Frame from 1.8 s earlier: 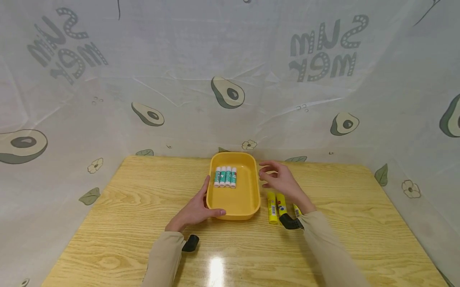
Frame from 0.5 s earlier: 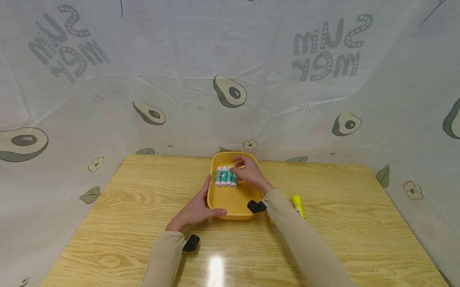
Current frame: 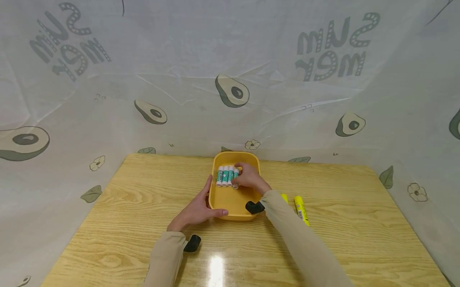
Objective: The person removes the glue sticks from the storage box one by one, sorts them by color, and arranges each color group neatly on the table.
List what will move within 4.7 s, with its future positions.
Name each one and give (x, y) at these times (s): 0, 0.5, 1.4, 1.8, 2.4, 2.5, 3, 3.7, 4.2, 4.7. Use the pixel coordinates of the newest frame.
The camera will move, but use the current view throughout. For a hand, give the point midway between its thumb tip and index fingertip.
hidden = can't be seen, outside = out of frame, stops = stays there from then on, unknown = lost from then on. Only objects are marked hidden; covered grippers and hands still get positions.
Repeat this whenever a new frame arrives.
green and white glue stick: (236, 178) (236, 178) (232, 179) (233, 173) (237, 169) (239, 168) (259, 165) (275, 176) (275, 179) (274, 181)
right hand: (237, 174) (238, 176) (235, 171) (239, 168) (241, 165) (244, 164) (263, 160) (278, 172) (277, 175) (276, 176)

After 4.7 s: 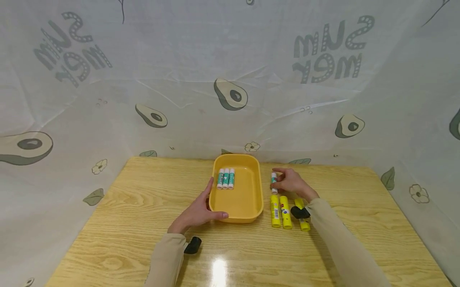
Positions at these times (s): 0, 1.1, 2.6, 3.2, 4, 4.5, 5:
green and white glue stick: (231, 179) (231, 179) (230, 178) (231, 179) (232, 177) (239, 174) (252, 172)
right hand: (276, 178) (260, 161) (234, 174) (233, 178) (235, 174) (241, 171) (253, 168)

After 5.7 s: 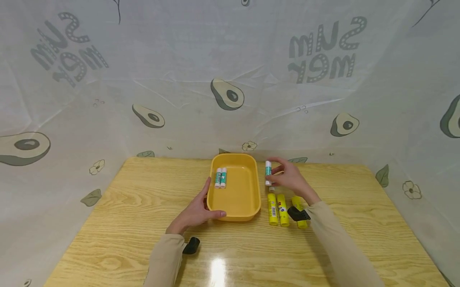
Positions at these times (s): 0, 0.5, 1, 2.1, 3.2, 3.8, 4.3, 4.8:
green and white glue stick: (268, 173) (277, 177) (279, 181) stops
right hand: (271, 169) (280, 171) (282, 176) (280, 178) (283, 168) (262, 161) (239, 167) (230, 169)

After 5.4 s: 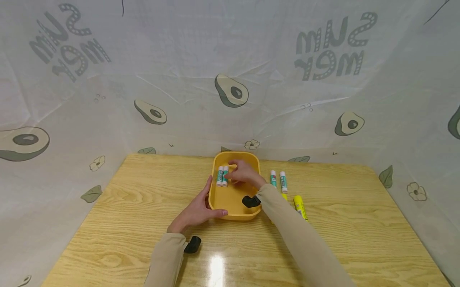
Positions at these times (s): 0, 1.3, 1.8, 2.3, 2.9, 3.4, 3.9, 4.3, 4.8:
green and white glue stick: (225, 176) (227, 182) (228, 178) (233, 174) (241, 171) (253, 171) (266, 172) (278, 174) (290, 177)
right hand: (231, 170) (228, 178) (229, 174) (234, 170) (242, 167) (255, 166) (269, 166) (281, 168) (291, 172)

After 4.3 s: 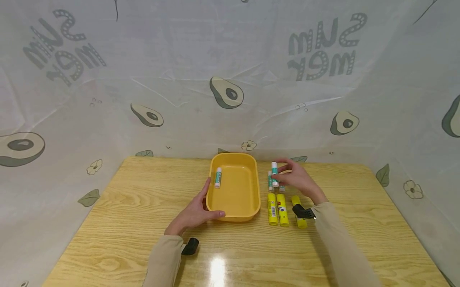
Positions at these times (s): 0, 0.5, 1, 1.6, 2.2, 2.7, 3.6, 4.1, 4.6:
green and white glue stick: (275, 175) (286, 177) (287, 182) stops
right hand: (277, 169) (288, 172) (290, 177) (285, 178) (287, 177) (289, 177) (286, 167) (268, 162) (253, 160)

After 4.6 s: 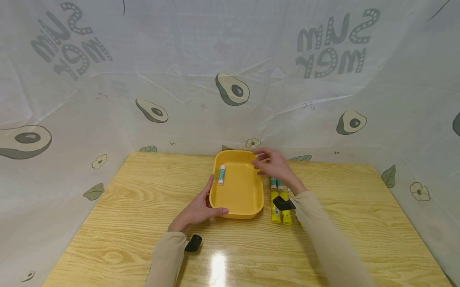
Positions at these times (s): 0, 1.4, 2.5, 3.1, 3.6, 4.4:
green and white glue stick: (221, 175) (221, 175) (222, 174) (224, 175) (225, 171) (238, 168)
right hand: (257, 158) (229, 167) (226, 173) (228, 173) (229, 168) (242, 164)

